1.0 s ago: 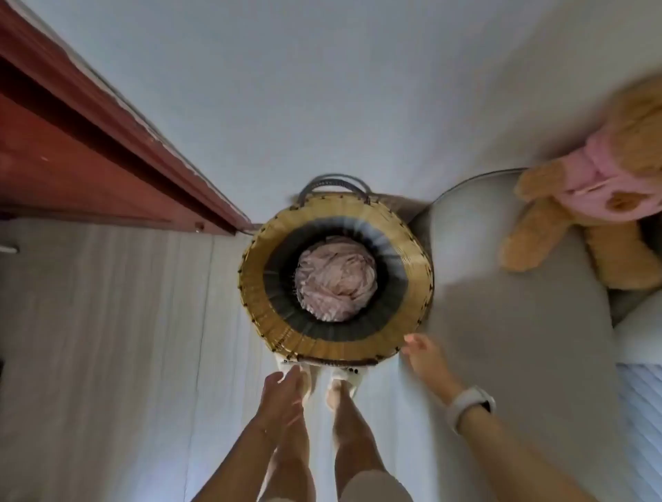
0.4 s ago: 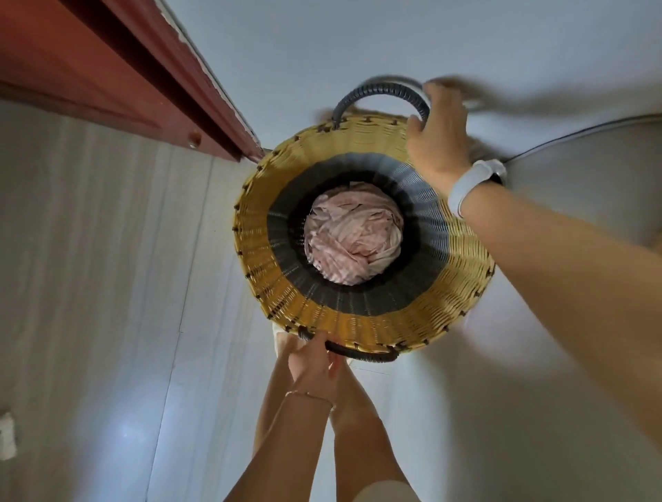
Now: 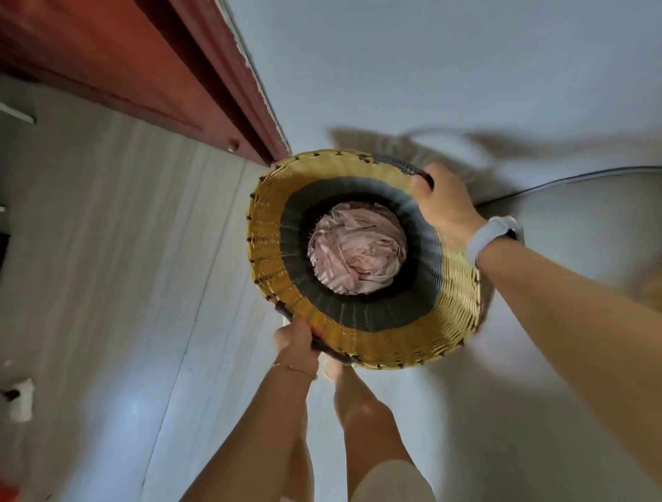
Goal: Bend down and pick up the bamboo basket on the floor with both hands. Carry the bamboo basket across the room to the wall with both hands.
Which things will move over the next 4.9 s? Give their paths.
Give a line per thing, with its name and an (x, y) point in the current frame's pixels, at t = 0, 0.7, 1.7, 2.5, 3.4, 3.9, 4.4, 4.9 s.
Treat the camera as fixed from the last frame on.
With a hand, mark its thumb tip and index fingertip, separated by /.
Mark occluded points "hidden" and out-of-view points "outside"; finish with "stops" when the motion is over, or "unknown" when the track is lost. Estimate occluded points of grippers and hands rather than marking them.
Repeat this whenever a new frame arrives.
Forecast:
yellow and gray woven bamboo basket: (363, 258) (217, 431) outside outside outside outside outside outside
left hand: (305, 312)/(309, 320) (102, 428)/(125, 442) outside outside outside outside outside outside
right hand: (415, 174)/(419, 181) (387, 326)/(384, 354) outside outside outside outside outside outside

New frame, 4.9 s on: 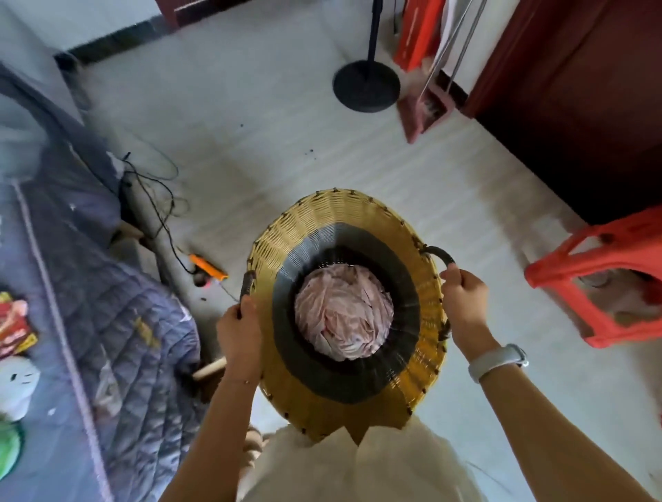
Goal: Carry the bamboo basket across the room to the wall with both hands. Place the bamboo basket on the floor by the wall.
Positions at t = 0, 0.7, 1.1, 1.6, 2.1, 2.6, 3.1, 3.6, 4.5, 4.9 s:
yellow and gray woven bamboo basket: (345, 314) (239, 131) (184, 60) outside outside outside outside outside outside outside
left hand: (243, 298)/(258, 318) (159, 141)/(174, 155) (114, 69)/(130, 81) outside/(92, 16) outside outside outside outside outside outside
right hand: (458, 267)/(446, 281) (294, 66)/(297, 90) (248, 11)/(251, 34) outside outside outside outside outside outside outside

